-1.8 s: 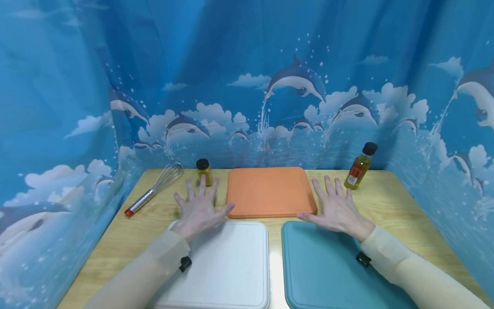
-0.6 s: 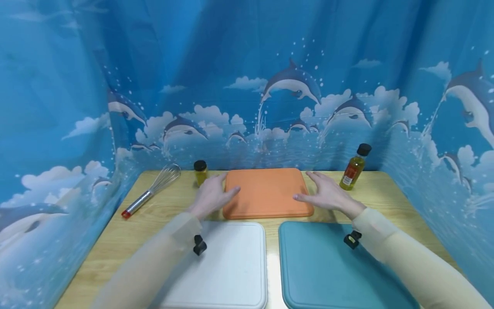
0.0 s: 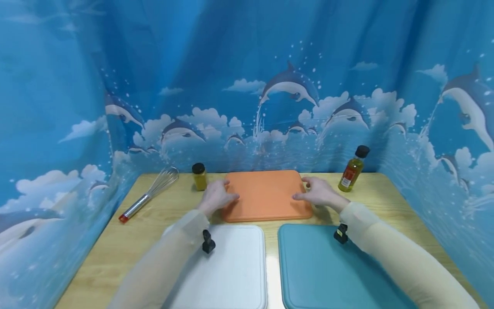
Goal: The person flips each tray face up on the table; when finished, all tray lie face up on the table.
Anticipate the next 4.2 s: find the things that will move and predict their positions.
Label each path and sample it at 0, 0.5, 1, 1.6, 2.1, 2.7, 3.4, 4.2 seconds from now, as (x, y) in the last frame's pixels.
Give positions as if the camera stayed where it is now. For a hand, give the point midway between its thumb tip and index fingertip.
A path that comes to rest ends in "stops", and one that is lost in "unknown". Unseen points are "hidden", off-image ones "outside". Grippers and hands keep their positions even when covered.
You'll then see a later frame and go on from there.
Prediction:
orange tray: (266, 195) (266, 196) (265, 195) (266, 188) (265, 183) (266, 177) (275, 173) (284, 176)
left hand: (232, 188) (232, 192) (227, 187) (228, 171) (229, 157) (235, 144) (251, 130) (260, 127)
right hand: (297, 187) (295, 193) (296, 193) (299, 192) (296, 191) (291, 189) (270, 150) (257, 153)

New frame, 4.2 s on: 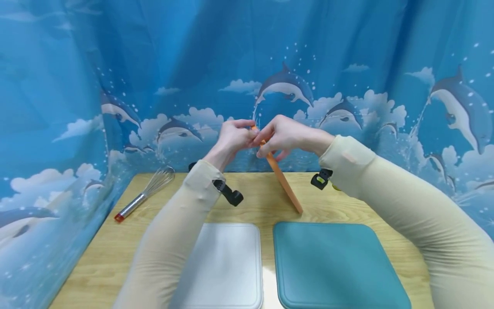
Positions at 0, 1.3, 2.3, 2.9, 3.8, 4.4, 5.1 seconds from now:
orange tray: (279, 174) (298, 160) (284, 165) (272, 186) (270, 193) stops
left hand: (256, 126) (246, 140) (238, 170) (230, 176) (228, 186) (191, 208) (170, 235)
right hand: (254, 152) (311, 128) (324, 149) (310, 189) (305, 196) (271, 219) (250, 255)

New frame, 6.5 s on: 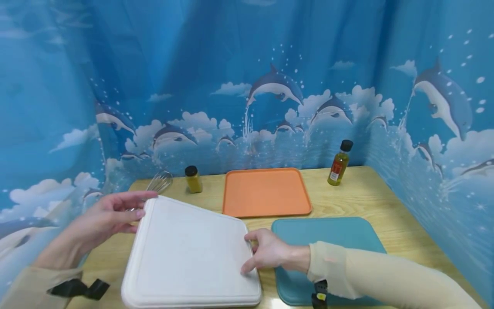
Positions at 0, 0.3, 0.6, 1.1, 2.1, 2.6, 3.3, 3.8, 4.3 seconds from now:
white tray: (193, 253) (199, 245) (205, 242) (220, 238) (251, 224) (245, 216) (235, 205) (232, 207) (215, 230)
left hand: (150, 203) (160, 188) (174, 177) (195, 169) (236, 152) (219, 170) (198, 211) (190, 213) (166, 222)
right hand: (243, 255) (240, 253) (241, 251) (244, 206) (240, 184) (254, 174) (258, 167) (265, 178) (258, 215)

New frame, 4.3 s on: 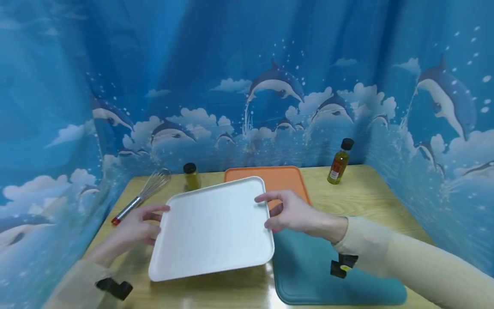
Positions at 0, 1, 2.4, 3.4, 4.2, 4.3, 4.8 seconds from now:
white tray: (214, 229) (190, 258) (178, 253) stops
teal tray: (330, 260) (330, 260) (330, 260) (334, 258) (327, 245) (328, 242) (324, 232)
left hand: (164, 221) (142, 244) (264, 230) (286, 235) (277, 209) (279, 204) (289, 183)
right hand: (258, 214) (240, 260) (331, 217) unknown

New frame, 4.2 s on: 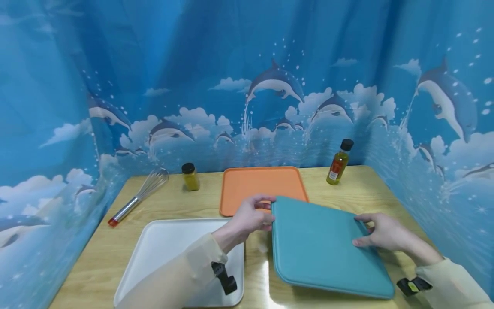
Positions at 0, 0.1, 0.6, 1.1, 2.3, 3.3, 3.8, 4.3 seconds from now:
teal tray: (327, 246) (328, 244) (326, 235) (335, 232) (353, 224) (381, 200) (384, 193) (375, 204)
left hand: (277, 209) (278, 205) (289, 184) (305, 170) (316, 166) (320, 214) (323, 214) (303, 216)
right hand: (354, 230) (352, 228) (345, 215) (322, 196) (321, 196) (401, 156) (417, 153) unknown

